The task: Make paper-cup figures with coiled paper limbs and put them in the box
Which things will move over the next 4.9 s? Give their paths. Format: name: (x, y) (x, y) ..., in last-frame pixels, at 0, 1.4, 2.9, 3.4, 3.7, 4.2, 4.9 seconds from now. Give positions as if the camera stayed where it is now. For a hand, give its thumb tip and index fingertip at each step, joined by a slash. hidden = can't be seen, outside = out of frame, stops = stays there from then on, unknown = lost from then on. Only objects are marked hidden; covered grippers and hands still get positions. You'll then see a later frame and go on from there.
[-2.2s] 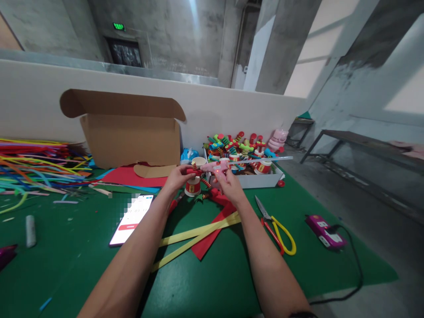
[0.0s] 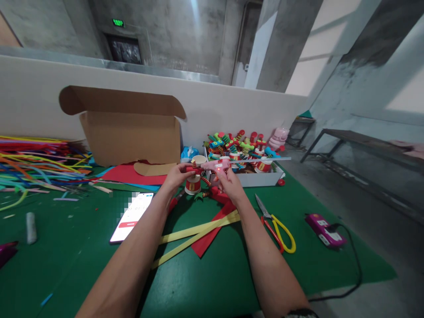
pink hot glue gun: (219, 164) (222, 167) (251, 190) stops
left hand: (199, 172)/(195, 165) (197, 171)/(194, 165) (198, 172)/(194, 165) (199, 171)/(195, 165) (199, 171)/(196, 165) (197, 168)/(194, 161) (196, 163)/(192, 160)
right hand: (215, 171)/(216, 171) (215, 175)/(217, 170) (250, 179)/(256, 186) (203, 166)/(201, 163) (200, 168)/(200, 164) (197, 172)/(196, 166) (193, 169)/(194, 169)

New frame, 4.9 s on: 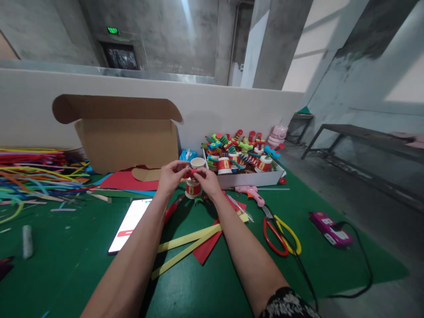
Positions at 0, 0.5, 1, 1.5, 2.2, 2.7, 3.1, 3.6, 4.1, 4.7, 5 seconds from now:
left hand: (194, 167)/(190, 163) (192, 170)/(193, 165) (193, 170)/(193, 166) (193, 171)/(193, 167) (193, 171)/(193, 167) (183, 164)/(187, 161) (191, 167)/(191, 163) (191, 168)/(195, 167) (190, 168)/(195, 170) (181, 163)/(186, 159) (177, 162)/(181, 162)
right hand: (192, 173)/(193, 172) (191, 171)/(191, 171) (192, 172)/(191, 171) (192, 172)/(191, 172) (192, 173)/(192, 172) (194, 170)/(196, 174) (193, 171)/(194, 174) (193, 173)/(193, 175) (192, 172)/(192, 174) (196, 170)/(196, 171) (201, 167)/(200, 170)

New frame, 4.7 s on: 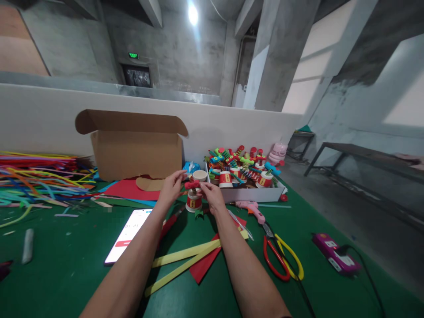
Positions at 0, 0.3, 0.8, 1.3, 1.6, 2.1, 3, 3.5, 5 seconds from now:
left hand: (183, 174)/(188, 171) (180, 174)/(183, 174) (188, 189)/(189, 177) (196, 192)/(195, 188) (196, 189)/(196, 187) unknown
right hand: (197, 182)/(198, 184) (203, 180)/(201, 182) (199, 183)/(198, 183) (202, 189)/(201, 191) (202, 190)/(204, 192) (202, 191)/(205, 193) (204, 186)/(207, 186) (210, 183)/(213, 183) (215, 171)/(213, 175)

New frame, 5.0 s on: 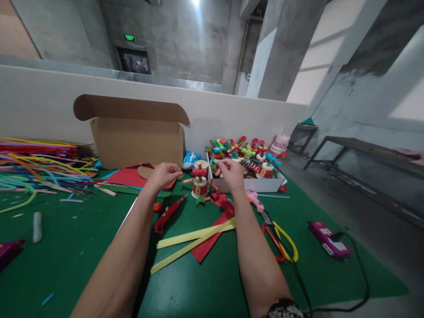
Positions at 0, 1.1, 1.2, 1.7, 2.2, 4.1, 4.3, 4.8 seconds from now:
pink hot glue gun: (254, 198) (254, 198) (254, 198) (254, 198) (254, 198) (258, 183) (255, 169) (242, 156)
left hand: (182, 172)/(181, 174) (221, 195)/(223, 199) (216, 190)/(219, 192) (202, 169)/(203, 168) (203, 165)/(202, 165) unknown
right hand: (217, 160)/(216, 164) (227, 153)/(224, 159) (226, 153)/(223, 159) (204, 157)/(205, 164) (202, 170)/(202, 162) (260, 191)/(261, 185) (253, 181)/(256, 176) (240, 156)/(241, 162)

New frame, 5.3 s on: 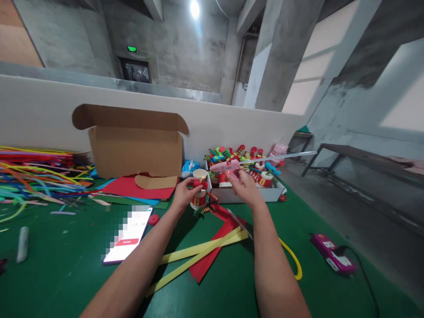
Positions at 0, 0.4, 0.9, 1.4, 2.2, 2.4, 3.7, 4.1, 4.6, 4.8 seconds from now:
pink hot glue gun: (227, 167) (224, 170) (223, 170) (222, 170) (222, 170) (222, 170) (231, 168) (244, 188) (245, 197) (245, 200)
right hand: (227, 174)/(228, 176) (224, 177)/(222, 173) (223, 178)/(223, 173) (222, 178)/(223, 173) (223, 178)/(224, 173) (223, 178)/(224, 174) (228, 169)/(227, 173) (242, 200)/(245, 197) unknown

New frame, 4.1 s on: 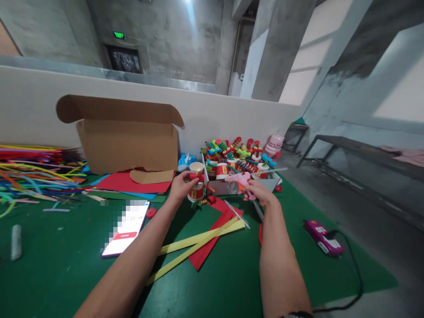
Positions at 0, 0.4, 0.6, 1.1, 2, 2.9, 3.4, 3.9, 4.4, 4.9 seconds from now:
pink hot glue gun: (241, 179) (242, 188) (242, 191) (242, 199) stops
small red coiled disc: (151, 213) (151, 213) (151, 213) (151, 213) (180, 165) (188, 163) (189, 163) (191, 158) (197, 160) (195, 158)
left hand: (198, 178)/(196, 175) (199, 177)/(197, 175) (199, 177)/(197, 174) (198, 175)/(196, 173) (182, 167)/(182, 158) (192, 162)/(190, 156) (193, 159)/(188, 159) (196, 160)/(192, 155) (196, 153)/(192, 152) (198, 156)/(193, 158)

